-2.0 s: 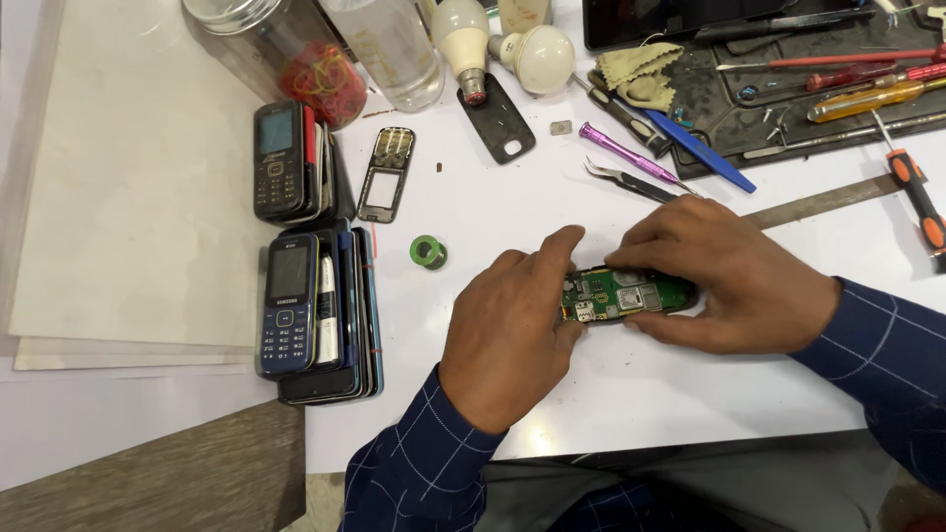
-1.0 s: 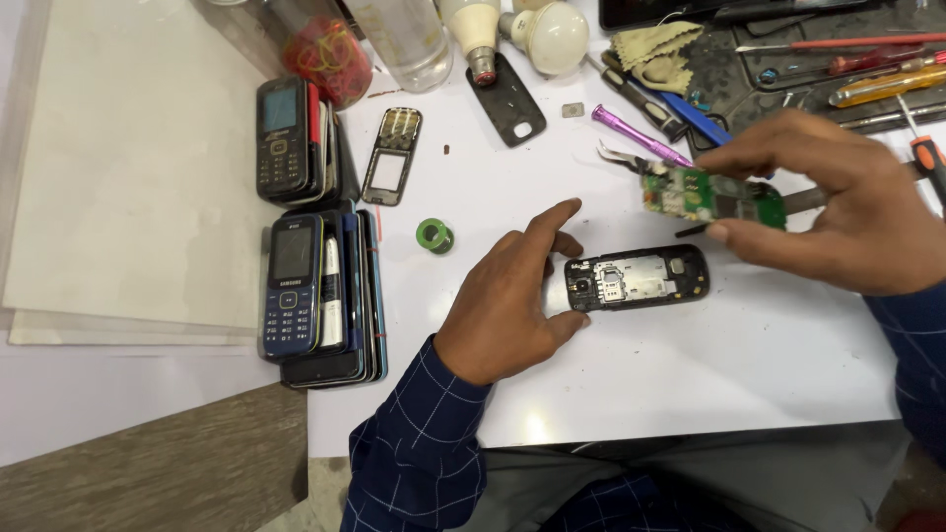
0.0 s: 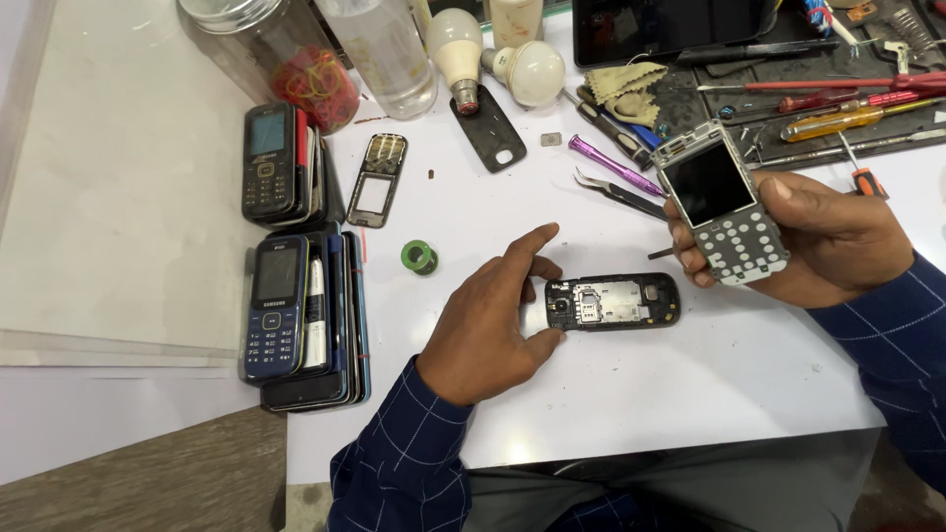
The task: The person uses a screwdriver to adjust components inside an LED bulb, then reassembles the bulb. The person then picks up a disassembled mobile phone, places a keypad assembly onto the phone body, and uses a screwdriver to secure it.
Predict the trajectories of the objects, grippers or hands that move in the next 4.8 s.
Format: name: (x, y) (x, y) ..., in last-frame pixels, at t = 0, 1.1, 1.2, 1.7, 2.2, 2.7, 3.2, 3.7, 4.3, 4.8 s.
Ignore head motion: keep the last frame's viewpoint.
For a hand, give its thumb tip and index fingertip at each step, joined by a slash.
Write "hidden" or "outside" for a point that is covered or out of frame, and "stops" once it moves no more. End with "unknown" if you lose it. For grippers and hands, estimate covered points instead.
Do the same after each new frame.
phone circuit board with screen and keypad: (720, 204) (616, 278) (603, 266) (627, 238) (710, 158) (718, 160) (647, 297) (630, 295) (626, 299) (623, 299)
black phone body housing: (613, 301) (613, 301) (613, 301) (613, 301) (613, 301) (613, 301) (595, 319) (611, 320) (615, 311) (614, 308)
left hand: (560, 343)/(553, 226) (572, 314)/(563, 239) (568, 306)/(557, 235) (579, 320)/(545, 210) (561, 337)/(559, 231) (556, 346)/(551, 229) (565, 338)/(556, 220) stops
right hand: (768, 188)/(685, 191) (627, 253)/(600, 246) (634, 261)/(610, 235) (659, 275)/(641, 226) (766, 157)/(683, 177) (777, 160)/(693, 182) (679, 336)/(659, 268) (662, 330)/(648, 266) (648, 336)/(638, 273) (659, 341)/(640, 268)

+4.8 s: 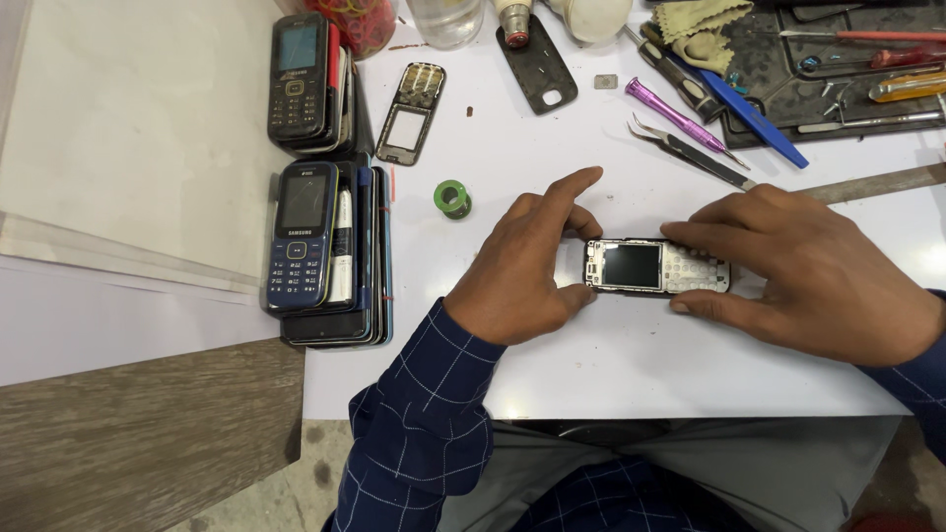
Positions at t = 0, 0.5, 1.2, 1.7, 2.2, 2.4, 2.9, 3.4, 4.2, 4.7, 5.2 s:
phone circuit board with screen and keypad: (656, 266) (654, 267) (650, 270) (649, 271) (649, 269) (650, 268) (648, 266) (666, 251) (653, 284) (659, 297) (676, 321)
black phone body housing: (655, 270) (653, 271) (652, 272) (652, 270) (648, 272) (650, 271) (647, 269) (667, 256) (653, 285) (658, 298) (676, 323)
left hand: (588, 297)/(597, 172) (588, 301)/(599, 178) (588, 305)/(601, 183) (604, 305)/(618, 195) (582, 268)/(592, 196) (578, 244)/(581, 227) (578, 238)/(578, 237) (605, 248)/(571, 219) (638, 302)/(642, 249) (645, 315)/(648, 257) (657, 339)/(665, 276)
right hand: (689, 312)/(678, 234) (716, 324)/(698, 274) (716, 327)/(680, 286) (712, 333)/(666, 295) (730, 317)/(693, 279) (733, 312)/(702, 270) (692, 314)/(692, 276) (661, 292)/(692, 228) (692, 298)/(673, 276) (689, 318)/(671, 293) (697, 265)/(680, 256)

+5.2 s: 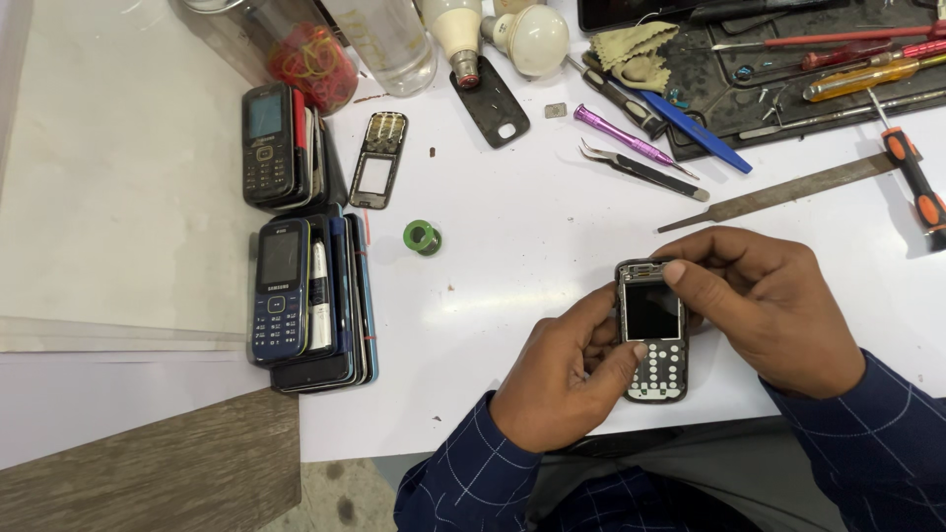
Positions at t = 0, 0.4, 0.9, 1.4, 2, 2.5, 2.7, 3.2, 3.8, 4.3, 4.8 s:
phone circuit board with screen and keypad: (652, 331) (650, 343) (625, 273) (625, 278) (631, 285) (624, 278) stops
black phone body housing: (652, 332) (650, 344) (626, 273) (623, 281) (631, 289) (624, 281) stops
black phone back cover: (491, 103) (491, 103) (491, 103) (491, 103) (491, 103) (492, 100) (491, 106) (495, 130) (511, 158) (519, 173) (520, 186)
purple precision screwdriver: (627, 139) (627, 139) (627, 139) (627, 139) (627, 139) (627, 139) (627, 139) (610, 155) stops
blue plastic pry tool: (698, 132) (698, 132) (698, 132) (698, 132) (698, 132) (698, 132) (698, 132) (652, 140) (669, 140) stops
left hand: (639, 349)/(642, 286) (630, 296)/(639, 280) (568, 221)/(585, 222) (553, 235)/(575, 225) (568, 271)/(561, 284) (512, 160)/(508, 131) (506, 167)/(502, 147) (511, 186)/(503, 177) (534, 198)/(500, 212) (527, 219)/(487, 194) (537, 215)/(491, 196)
right hand: (672, 272)/(657, 264) (665, 285)/(651, 278) (649, 304)/(637, 288) (646, 319)/(642, 312) (664, 257)/(676, 253) (658, 258)/(680, 241) (694, 228)/(709, 200) (679, 197)/(697, 175) (848, 97)/(850, 103) (851, 104)/(852, 109) (848, 107)/(848, 110)

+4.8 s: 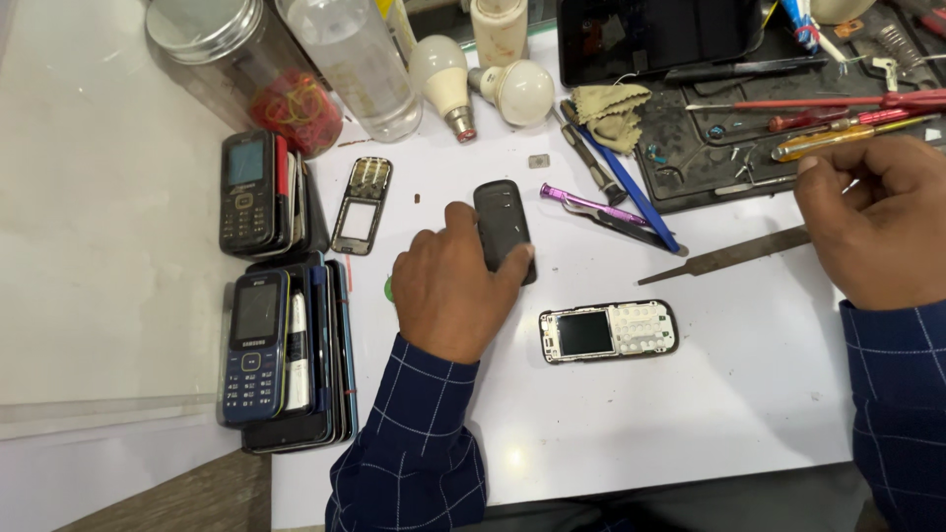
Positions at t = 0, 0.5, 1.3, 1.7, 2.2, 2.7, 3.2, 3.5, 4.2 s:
phone circuit board with screen and keypad: (608, 331) (608, 331) (608, 331) (608, 331) (629, 326) stops
black phone body housing: (608, 334) (608, 334) (608, 334) (608, 334) (632, 329) stops
black phone back cover: (504, 231) (520, 230) (528, 228) (536, 220) (523, 222) stops
left hand: (521, 258)/(475, 238) (460, 225)/(459, 193) (502, 250)/(471, 169) (505, 241)/(488, 173) (642, 355)/(625, 287) (639, 353)/(623, 301) (639, 349)/(623, 303) (639, 345)/(626, 301) (640, 354)/(624, 302)
right hand: (812, 164)/(812, 166) (692, 200)/(692, 182) (538, 217)/(545, 201) (688, 212)/(709, 222) (703, 310)/(711, 291) (686, 303)/(689, 286) (685, 298)/(692, 284) (686, 300)/(685, 281) (698, 307)/(686, 286)

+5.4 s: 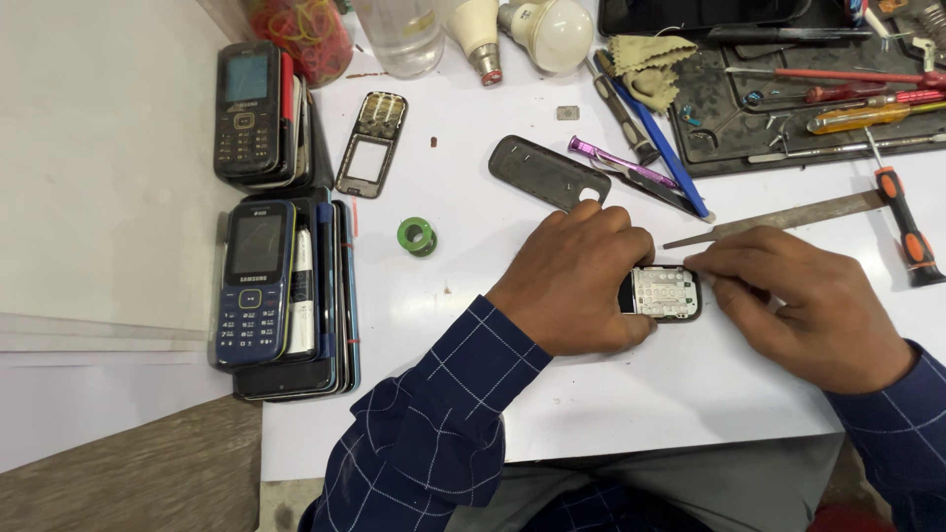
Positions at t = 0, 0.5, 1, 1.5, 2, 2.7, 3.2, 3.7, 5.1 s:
phone circuit board with screen and keypad: (649, 293) (646, 294) (638, 294) (633, 291) (638, 289) (638, 290) (646, 290) (670, 300) (670, 300)
black phone body housing: (652, 296) (649, 297) (641, 297) (636, 295) (641, 292) (641, 294) (649, 293) (670, 306) (670, 306)
left hand: (641, 321)/(631, 274) (641, 326)/(627, 277) (627, 328)/(619, 277) (637, 326)/(612, 263) (631, 322)/(611, 264) (624, 326)/(612, 262) (629, 322)/(616, 261) (595, 277)/(590, 257) (638, 133)/(657, 117)
right hand: (720, 286)/(696, 259) (707, 297)/(685, 266) (707, 289)/(692, 252) (751, 239)/(751, 213) (839, 207)/(849, 185) (854, 240)/(872, 243) (867, 226)/(881, 231) (820, 246)/(840, 242) (802, 248)/(815, 246)

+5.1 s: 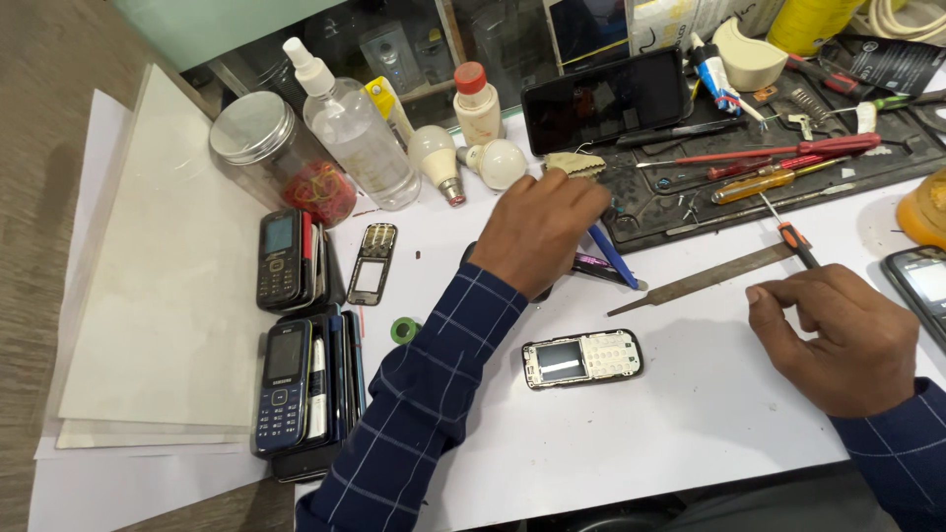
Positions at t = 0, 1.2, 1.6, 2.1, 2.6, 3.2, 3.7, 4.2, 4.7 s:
phone circuit board with screen and keypad: (581, 358) (581, 358) (595, 354) (595, 354) (596, 353) (600, 356) (602, 358) (606, 358) (621, 365)
black phone body housing: (581, 361) (581, 361) (597, 357) (598, 357) (599, 356) (603, 359) (604, 360) (611, 360) (629, 370)
dark gray precision screwdriver: hidden (727, 240) (700, 270) (679, 273) (662, 281) (681, 282) (679, 281) (677, 285) (672, 284)
left hand: (587, 219)/(598, 205) (629, 333)/(608, 274) (626, 394)/(619, 320) (627, 389)/(627, 332) (628, 386)/(625, 328) (637, 376)/(634, 330) (635, 374)/(637, 330) (637, 371)/(632, 329) (640, 335)/(646, 317)
right hand: (756, 293)/(767, 290) (714, 270)/(703, 271) (673, 305)/(680, 282) (659, 309)/(661, 280) (645, 318)/(658, 297) (650, 311)/(670, 298) (648, 312)/(671, 299) (617, 299)/(682, 326) (623, 326)/(662, 305)

